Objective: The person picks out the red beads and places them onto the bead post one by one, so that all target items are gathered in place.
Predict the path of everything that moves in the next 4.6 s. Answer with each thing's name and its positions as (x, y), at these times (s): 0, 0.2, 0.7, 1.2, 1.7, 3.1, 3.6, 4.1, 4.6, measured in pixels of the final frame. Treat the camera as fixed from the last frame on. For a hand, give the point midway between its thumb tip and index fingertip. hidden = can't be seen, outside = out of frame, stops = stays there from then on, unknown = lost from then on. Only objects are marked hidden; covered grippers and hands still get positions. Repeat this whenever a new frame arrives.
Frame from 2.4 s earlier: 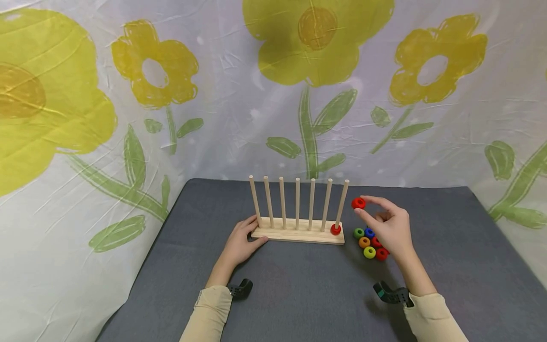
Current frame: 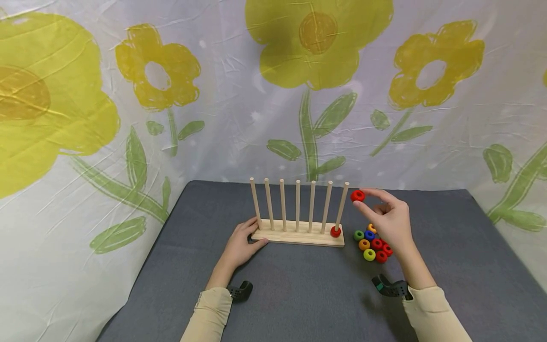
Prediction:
red bead: (358, 196) (357, 195) (357, 194) (358, 193) (356, 191) (354, 182) (352, 181) (349, 181) (346, 184)
right hand: (349, 196) (348, 196) (348, 196) (349, 194) (347, 191) (347, 183) (344, 182) (341, 182) (339, 185)

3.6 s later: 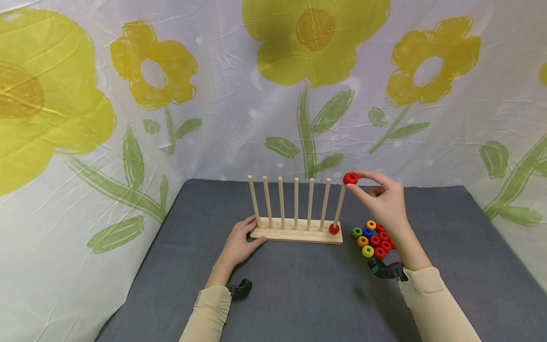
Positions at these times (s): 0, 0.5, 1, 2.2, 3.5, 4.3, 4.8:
red bead: (350, 179) (347, 178) (345, 182) (336, 225) stops
right hand: (342, 179) (339, 179) (337, 182) (338, 187) (349, 197) (361, 205) (366, 212)

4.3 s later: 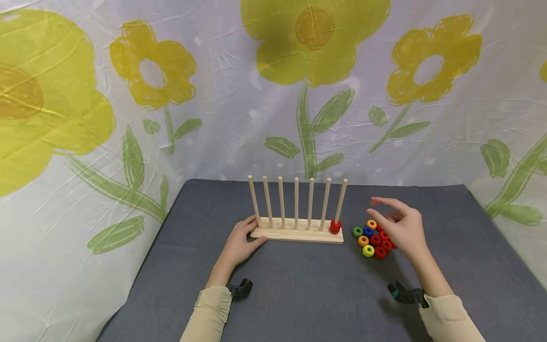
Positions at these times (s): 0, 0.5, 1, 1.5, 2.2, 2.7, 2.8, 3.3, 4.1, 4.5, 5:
right hand: (361, 205) (367, 211) (376, 216) (380, 222) (388, 228) (390, 232) (390, 233) (389, 237) stops

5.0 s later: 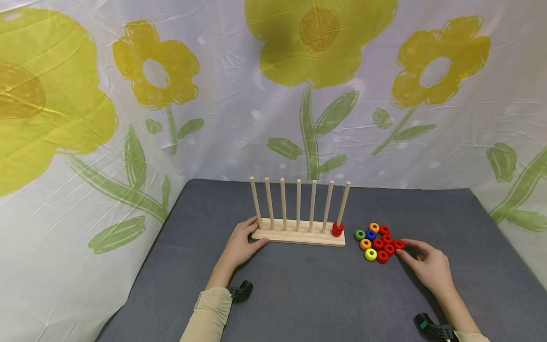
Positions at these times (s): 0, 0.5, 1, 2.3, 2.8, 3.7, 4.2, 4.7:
red bead: (399, 245) (400, 244) (401, 238) (393, 232) (382, 228) (364, 223) (359, 220) (356, 222)
right hand: (390, 243) (391, 242) (392, 236) (383, 231) (373, 227) (356, 223) (352, 221) (348, 223)

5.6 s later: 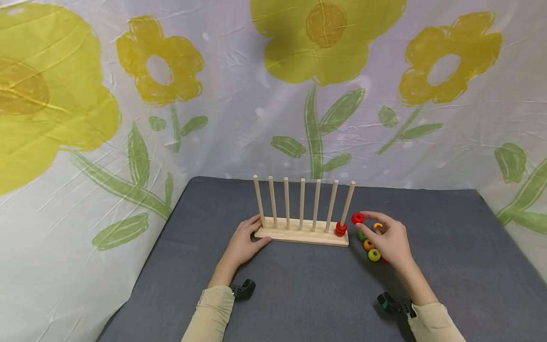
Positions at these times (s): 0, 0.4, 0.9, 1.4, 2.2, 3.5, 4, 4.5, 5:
red bead: (358, 219) (359, 215) (360, 213) (361, 210) (361, 205) (358, 199) (359, 197) (362, 193) (366, 190)
right hand: (350, 219) (351, 216) (352, 213) (354, 210) (354, 205) (351, 200) (351, 197) (354, 195) (358, 192)

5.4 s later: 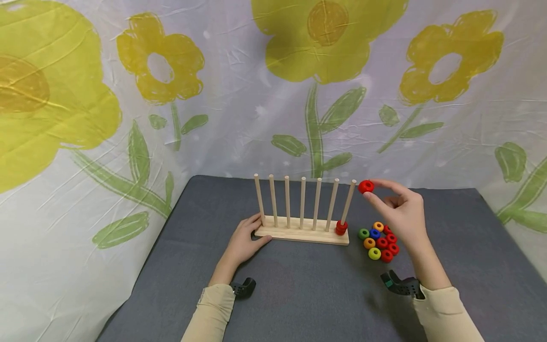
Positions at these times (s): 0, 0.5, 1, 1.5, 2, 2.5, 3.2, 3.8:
red bead: (367, 187) (366, 184) (366, 180) (364, 179) (360, 180) (357, 179) stops
right hand: (359, 188) (359, 185) (359, 182) (357, 181) (354, 181) (350, 180) stops

